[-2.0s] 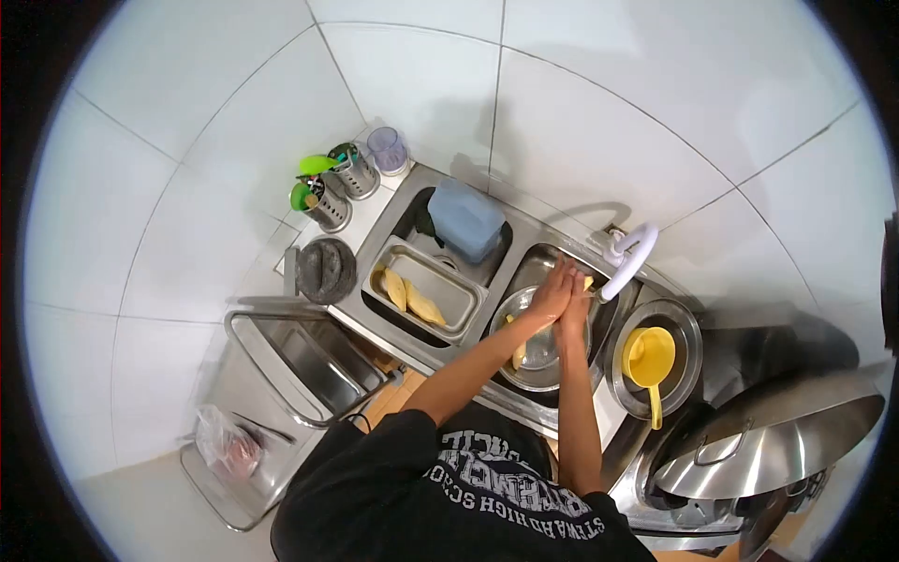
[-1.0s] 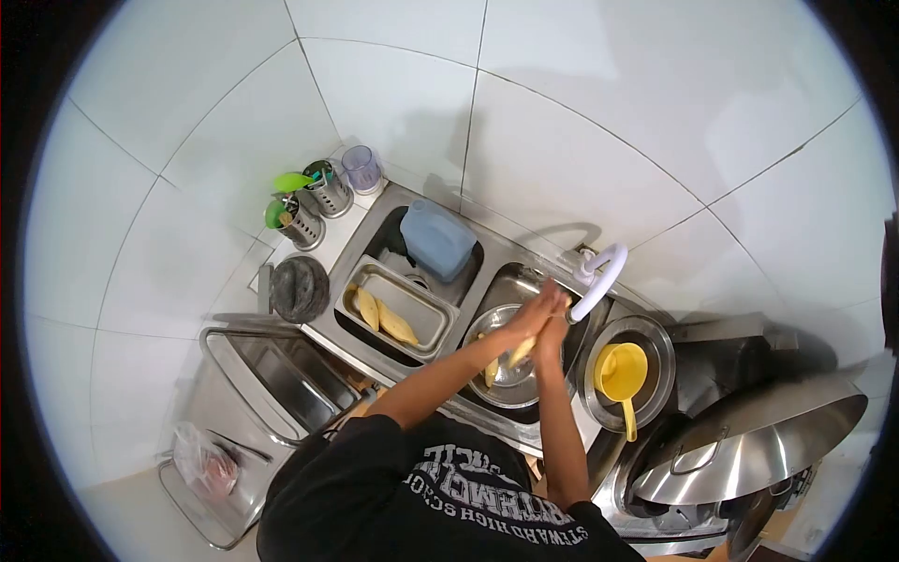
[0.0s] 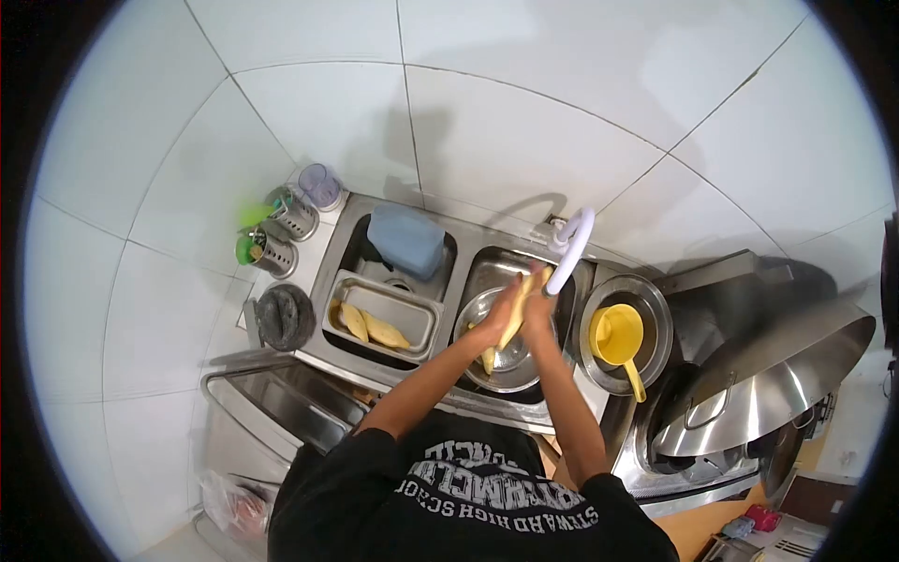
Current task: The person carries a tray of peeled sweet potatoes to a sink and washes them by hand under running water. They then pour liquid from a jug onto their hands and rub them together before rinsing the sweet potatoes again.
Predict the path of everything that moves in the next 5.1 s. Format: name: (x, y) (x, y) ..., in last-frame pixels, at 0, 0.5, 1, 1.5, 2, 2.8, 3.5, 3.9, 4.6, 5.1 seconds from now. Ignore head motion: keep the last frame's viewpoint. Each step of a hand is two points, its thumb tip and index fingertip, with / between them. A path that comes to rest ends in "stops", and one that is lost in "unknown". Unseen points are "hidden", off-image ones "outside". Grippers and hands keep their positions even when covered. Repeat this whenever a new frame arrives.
peeled sweet potato: (517, 309) (536, 282) (519, 284) (521, 294) (524, 296) (533, 272) (504, 280) (517, 288) (504, 299) (531, 272)
left hand: (516, 272)/(525, 270) (520, 277)/(517, 290) (519, 300)/(511, 284) (520, 314)/(513, 305) (524, 318)/(519, 319) (529, 314)/(515, 273) (523, 263)/(520, 279) (527, 259)/(528, 270) (502, 255)/(500, 272) (535, 274)/(535, 266)
right hand: (539, 266)/(529, 262) (536, 256)/(526, 268) (516, 241)/(522, 259) (524, 253)/(531, 266) (551, 257)/(545, 264) (517, 266)/(524, 265) (522, 307)/(530, 285) (532, 278)/(504, 292) (518, 297)/(518, 300) (548, 269)/(528, 269)

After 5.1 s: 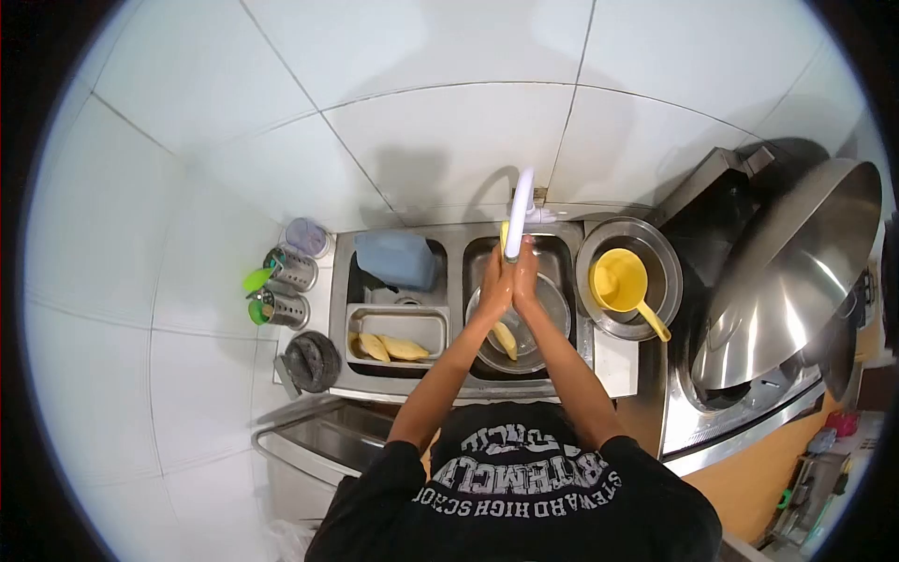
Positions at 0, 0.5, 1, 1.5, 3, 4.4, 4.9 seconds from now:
peeled sweet potato: (506, 247) (486, 291) (503, 291) (499, 276) (500, 317) (502, 316) (496, 272)
left hand: (506, 247)/(507, 241) (498, 299)/(487, 275) (517, 256)/(515, 250) (487, 218)/(489, 236) (502, 277)/(514, 303) (492, 271)/(497, 267) (496, 248)/(495, 234)
right hand: (520, 239)/(504, 246) (490, 248)/(502, 244) (519, 244)/(508, 239) (497, 278)/(514, 260) (495, 255)/(493, 265) (503, 266)/(506, 240) (504, 266)/(508, 250)

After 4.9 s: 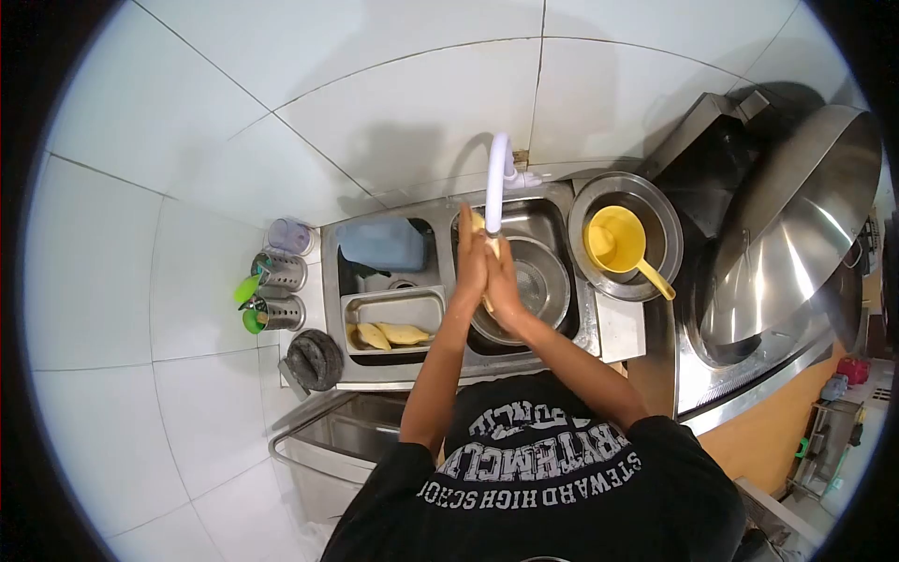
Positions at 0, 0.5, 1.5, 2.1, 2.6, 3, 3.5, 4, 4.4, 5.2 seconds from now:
peeled sweet potato: (487, 242) (536, 242) (520, 275) stops
large peeled sweet potato: (403, 334) (403, 334) (385, 330) (485, 239) (494, 269) (494, 260) (480, 288) (471, 287) (457, 297) (460, 304)
left hand: (479, 223)/(476, 207) (517, 276)/(518, 254) (364, 340)/(360, 327) (480, 213)/(494, 208) (481, 232)/(495, 231) (463, 278)/(449, 261) (387, 336)/(384, 341) (373, 337)/(361, 342) (385, 342)/(376, 348) (417, 316)/(414, 310)
right hand: (490, 240)/(493, 222) (524, 243)/(534, 231) (398, 339)/(397, 317) (496, 237)/(504, 231) (493, 227)/(496, 211) (502, 226)/(491, 230) (489, 256)/(484, 262) (490, 252)/(477, 266) (477, 261)/(466, 269) (485, 271)/(471, 275)

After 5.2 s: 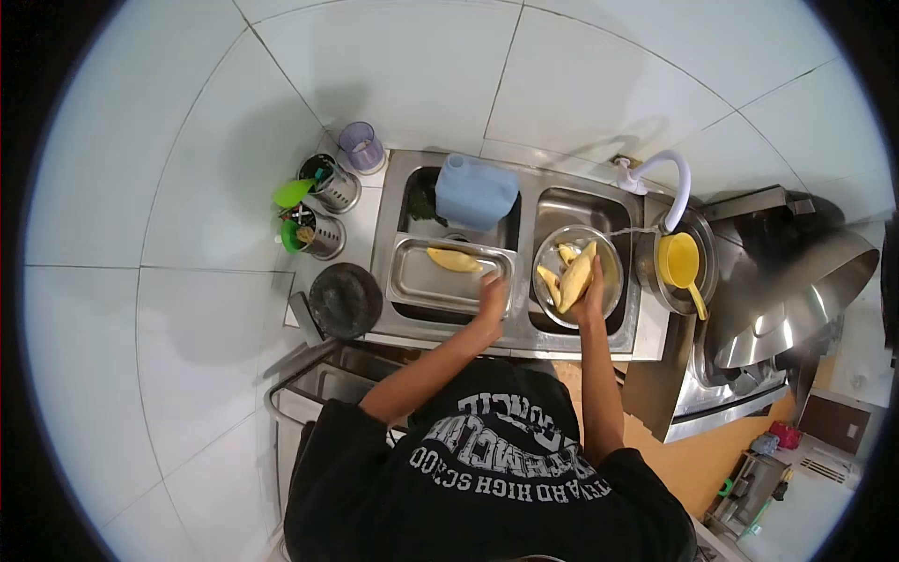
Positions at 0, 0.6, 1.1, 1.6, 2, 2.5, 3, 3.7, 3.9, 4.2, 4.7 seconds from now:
large peeled sweet potato: (576, 277) (583, 247) (571, 221) (583, 225) (570, 218) (578, 242) (576, 261) (585, 291) stops
left hand: (506, 277)/(495, 270) (610, 229)/(601, 214) (588, 216)/(578, 215) (615, 223)/(602, 207) (602, 217)/(593, 222) (605, 236)/(600, 247) (618, 214)/(620, 210) (586, 207)/(597, 197) (606, 214)/(607, 203) (598, 211)/(599, 203) (592, 198)/(602, 185)
right hand: (598, 253)/(576, 252) (614, 230)/(606, 217) (616, 234)/(612, 216) (617, 212)/(605, 205) (609, 236)/(613, 221) (622, 207)/(607, 216) (623, 223)/(612, 225) (611, 239)/(610, 231) (614, 220)/(620, 204) (627, 226)/(613, 211) (611, 231)/(599, 226)

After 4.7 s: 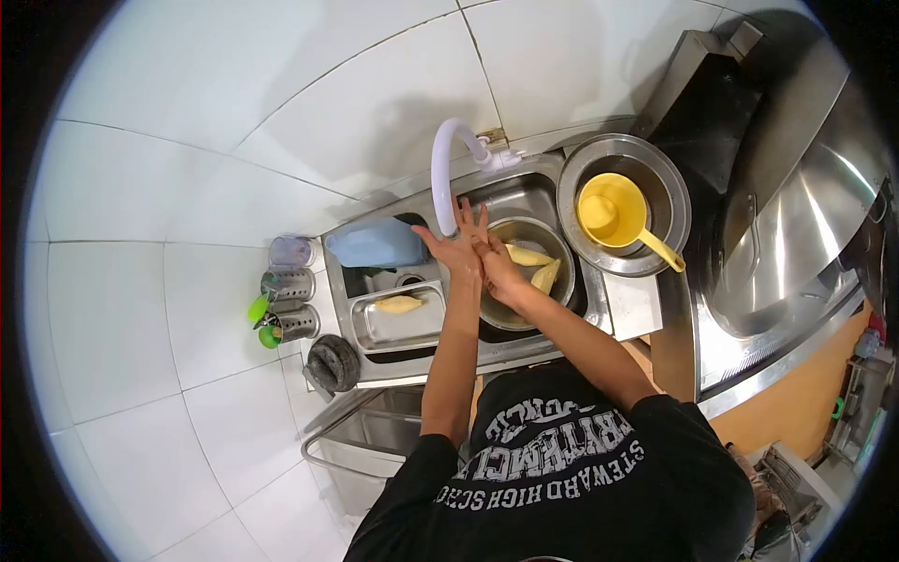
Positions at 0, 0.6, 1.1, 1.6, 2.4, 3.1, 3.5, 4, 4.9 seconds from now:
dark green scouring pad: (365, 267) (365, 267) (365, 267) (365, 267) (365, 267) (365, 267) (362, 258) (360, 268) (344, 236)
left hand: (410, 226)/(443, 193) (409, 231)/(436, 204) (414, 228)/(435, 204) (428, 223)/(442, 201) (462, 240)/(476, 232) (316, 326)/(325, 316) (312, 333)/(321, 324) (315, 289)/(344, 260) (279, 273)/(316, 236)
right hand: (474, 235)/(469, 232) (472, 235)/(465, 233) (473, 235)/(461, 235) (476, 234)/(462, 235) (459, 232)/(465, 223) (358, 272)/(351, 257) (349, 269)/(358, 249) (344, 290)/(344, 268) (307, 259)/(311, 242)

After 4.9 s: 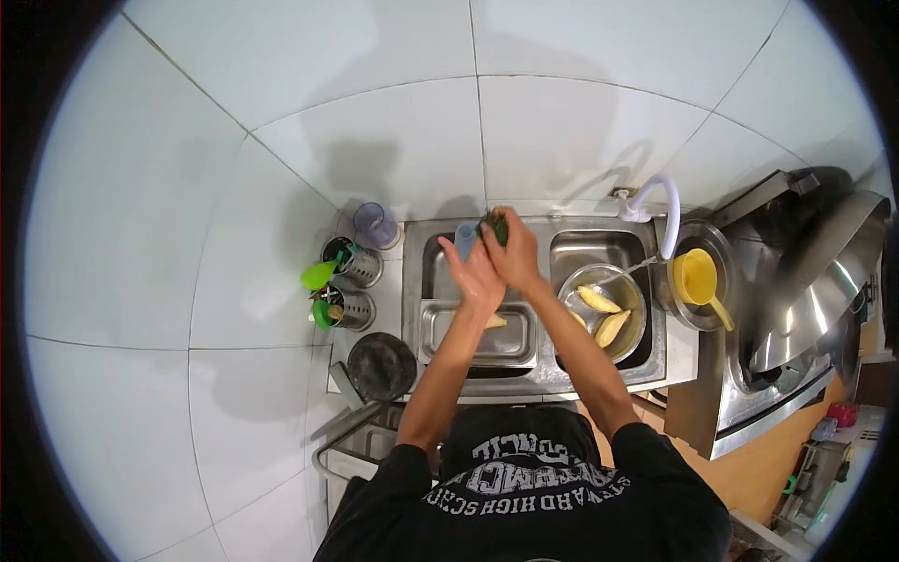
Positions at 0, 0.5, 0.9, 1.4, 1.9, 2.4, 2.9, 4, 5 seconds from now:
dark green scouring pad: (494, 228) (503, 246) (511, 218) (452, 237) (457, 286) stops
left hand: (436, 235)/(493, 214) (447, 223)/(506, 207) (473, 227)/(522, 214) (371, 275)/(426, 239) (390, 280)/(419, 256) (589, 279)/(588, 261) (637, 253)/(627, 243) (592, 239)/(600, 246) (633, 258)/(621, 234)
right hand: (483, 232)/(493, 217) (507, 236)/(515, 223) (511, 221)/(521, 205) (443, 223)/(456, 215) (435, 273)/(442, 263) (618, 288)/(607, 258) (641, 250)/(620, 244) (606, 297)/(600, 294) (605, 310)/(602, 297)

